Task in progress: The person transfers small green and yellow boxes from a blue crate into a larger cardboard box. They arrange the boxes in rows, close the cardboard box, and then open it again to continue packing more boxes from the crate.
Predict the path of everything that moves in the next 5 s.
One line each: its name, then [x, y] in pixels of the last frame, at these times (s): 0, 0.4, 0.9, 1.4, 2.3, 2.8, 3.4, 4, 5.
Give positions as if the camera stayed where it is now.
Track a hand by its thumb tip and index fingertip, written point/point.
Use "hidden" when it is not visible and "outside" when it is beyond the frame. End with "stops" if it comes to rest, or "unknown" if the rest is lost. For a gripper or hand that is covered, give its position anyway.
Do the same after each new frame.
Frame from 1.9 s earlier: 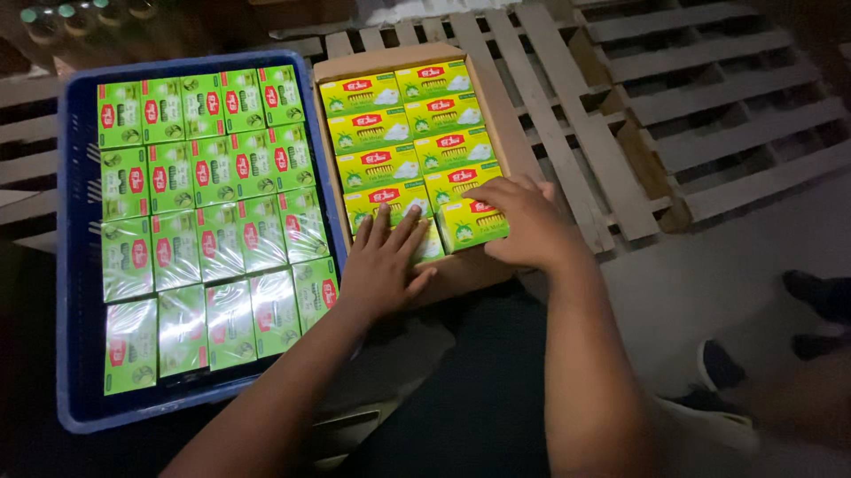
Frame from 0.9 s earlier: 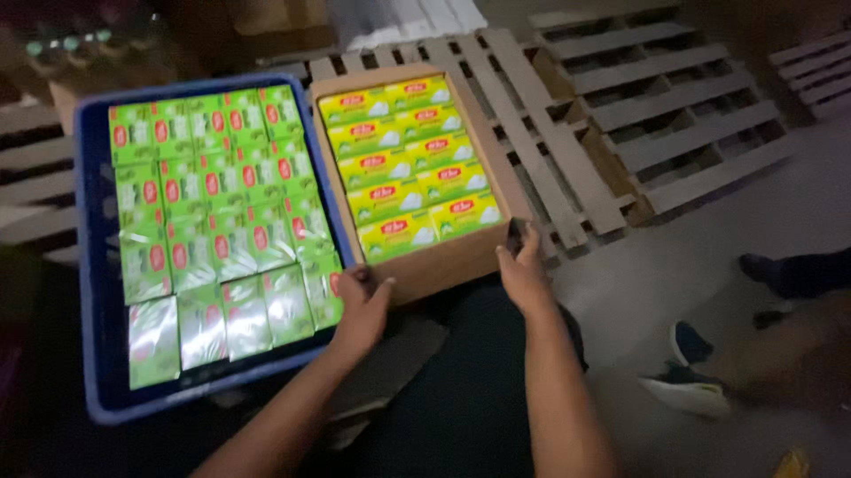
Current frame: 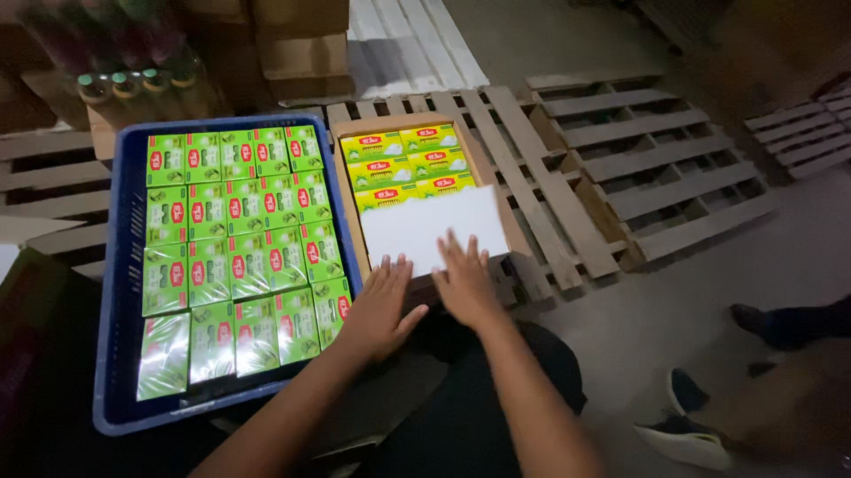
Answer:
white cardboard carton with red logo tape: [419, 202] [415, 195] [425, 197] [424, 195] [425, 194] [427, 193] [416, 199] [424, 194] [426, 186]
left hand: [430, 312]/[411, 265] [403, 288]/[393, 284] [363, 139]/[348, 131] [310, 121]/[341, 118] [424, 214]/[391, 183] [415, 214]/[390, 183] [412, 216]/[395, 183] [375, 204]/[346, 214] [390, 213]/[387, 193]
right hand: [434, 270]/[439, 240] [428, 255]/[434, 249] [418, 269]/[438, 256] [418, 273]/[437, 263] [521, 230]/[544, 239] [520, 240]/[541, 222] [448, 232]/[475, 206] [475, 216]/[493, 194] [458, 219]/[477, 197]

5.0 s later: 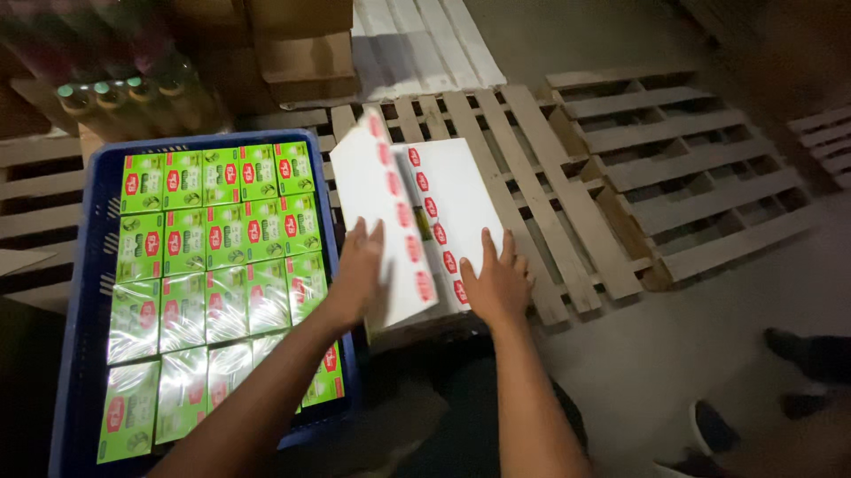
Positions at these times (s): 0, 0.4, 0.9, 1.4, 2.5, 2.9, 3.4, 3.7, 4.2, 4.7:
white cardboard carton with red logo tape: [425, 228] [421, 233] [418, 236] [414, 234] [418, 239] [421, 241] [527, 207] [568, 215] [546, 244] [537, 246]
left hand: [384, 255]/[382, 230] [422, 294]/[416, 255] [408, 290]/[409, 255] [399, 287]/[396, 251] [410, 175]/[388, 161] [417, 166]/[391, 165] [510, 115]/[478, 114] [545, 147]/[520, 145] [535, 206]/[507, 189] [518, 252]/[497, 224]
right hand: [463, 261]/[486, 234] [456, 265]/[480, 237] [429, 280]/[437, 243] [414, 284]/[427, 246] [449, 302]/[503, 313] [452, 286]/[456, 278] [571, 276]/[557, 260] [619, 269]/[616, 256] [586, 282]/[586, 281] [581, 278]/[588, 293]

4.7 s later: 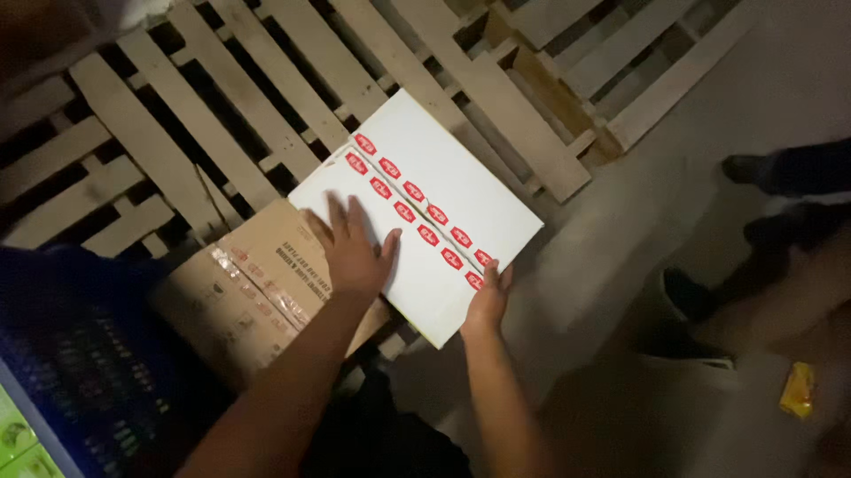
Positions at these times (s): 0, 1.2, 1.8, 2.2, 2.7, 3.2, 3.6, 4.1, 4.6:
white cardboard carton with red logo tape: [419, 216] [409, 238] stops
white cardboard carton with red logo tape and pen marks: outside outside outside outside outside hidden hidden [223, 193] [230, 184]
left hand: [396, 234]/[351, 201] [266, 458]/[270, 433] outside outside outside unknown
right hand: [491, 249]/[509, 253] [386, 301]/[389, 278] outside outside outside unknown

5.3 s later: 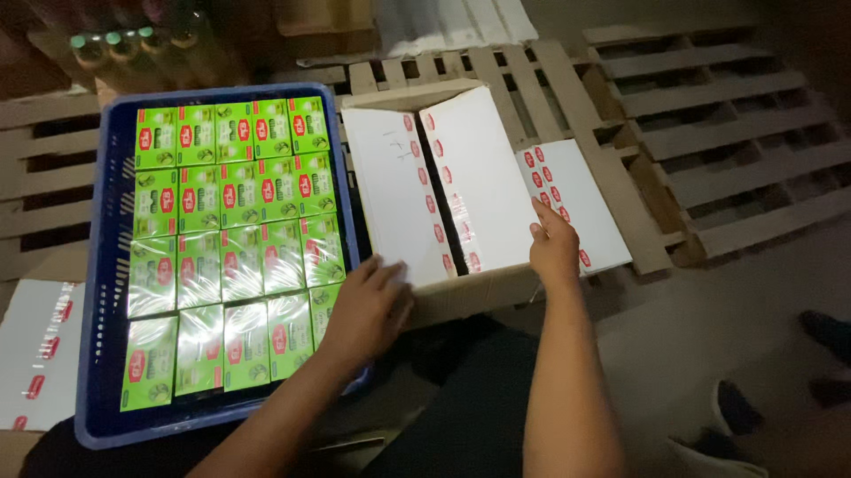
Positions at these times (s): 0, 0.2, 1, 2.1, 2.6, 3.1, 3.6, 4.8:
white cardboard carton with red logo tape and pen marks: [439, 199] [435, 200] [467, 196] [438, 210] [448, 209] [439, 215] [433, 216] [438, 204]
left hand: [410, 300]/[410, 287] [399, 307]/[404, 295] [407, 313]/[414, 295] [395, 246]/[379, 255] [416, 266]/[375, 250] [381, 289]/[356, 252] [384, 298]/[363, 258] [165, 396]/[168, 384]
right hand: [534, 226]/[535, 198] [526, 228]/[530, 203] [600, 207]/[617, 192] [533, 242]/[530, 234] [562, 236]/[563, 226] [528, 239]/[526, 228] [525, 235]/[533, 216] [309, 309]/[289, 308]

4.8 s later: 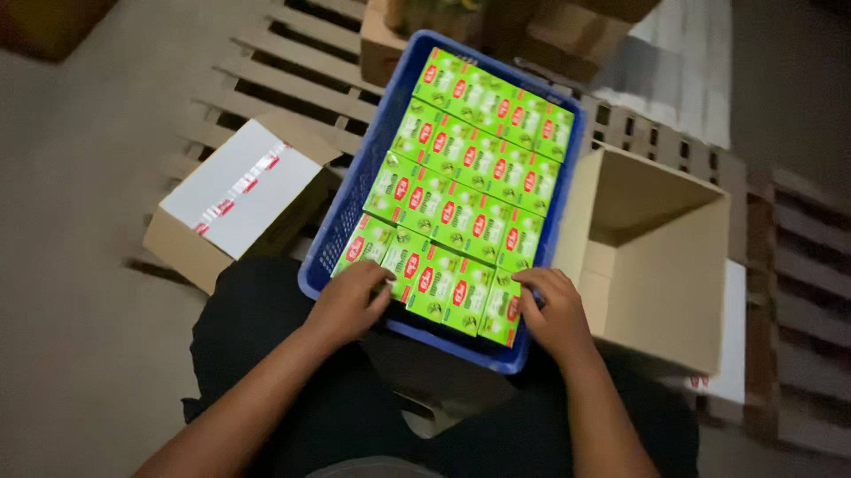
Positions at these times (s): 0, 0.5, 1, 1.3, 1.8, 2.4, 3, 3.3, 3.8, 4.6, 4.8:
green tea box: [364, 248] [371, 245] [369, 250] [374, 250] [561, 325] [594, 227] [563, 220] [559, 220] [578, 219] stops
left hand: [389, 290]/[392, 282] [378, 276]/[352, 236] [374, 289]/[354, 237] [372, 296]/[350, 240] [512, 352]/[549, 290] [527, 371]/[553, 322] [535, 361]/[544, 329] [535, 340]/[548, 326] [533, 363]/[556, 319] [411, 296]/[401, 269] [408, 298]/[384, 259]
right hand: [522, 290]/[511, 280] [495, 265]/[477, 257] [498, 294]/[481, 290] [509, 313]/[495, 303] [593, 355]/[602, 304] [608, 238]/[608, 223] [565, 236]/[594, 233] [562, 236]/[578, 238] [609, 234]/[616, 246] [587, 318]/[577, 313] [594, 313]/[582, 309]

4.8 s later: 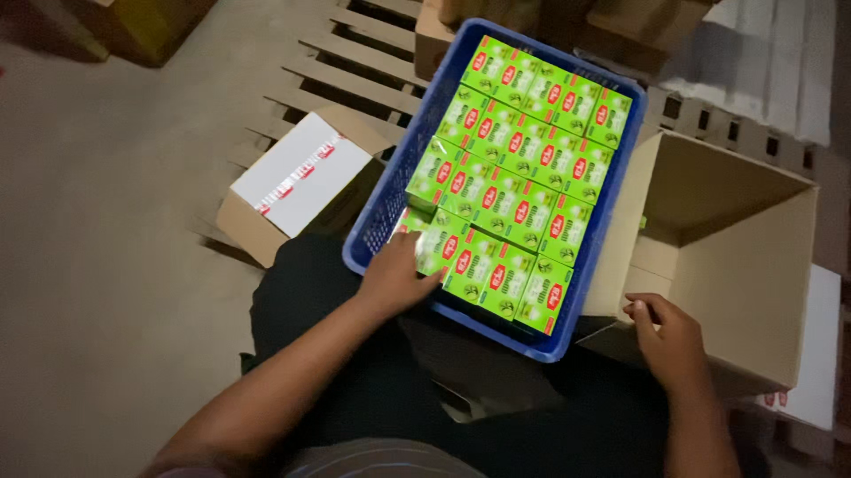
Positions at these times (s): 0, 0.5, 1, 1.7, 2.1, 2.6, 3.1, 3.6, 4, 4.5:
green tea box: [441, 247] [446, 247] [436, 243] [666, 313] [727, 280] [693, 222] [668, 231] [678, 225] [680, 222] [685, 228]
left hand: [443, 274]/[421, 236] [450, 284]/[438, 253] [439, 269]/[418, 232] [611, 371]/[643, 331] [511, 300]/[526, 276] [489, 294]/[495, 284] [427, 333]/[429, 300] [441, 326]/[442, 298] [484, 303]/[496, 291] [491, 275]/[496, 262]
right hand: [641, 302]/[628, 299] [632, 302]/[621, 299] [646, 297]/[637, 288] [637, 324]/[679, 325] [715, 291]/[767, 283] [710, 243]/[703, 211] [677, 243]/[671, 231] [656, 241]/[642, 216] [649, 238]/[634, 215] [669, 285]/[661, 279]

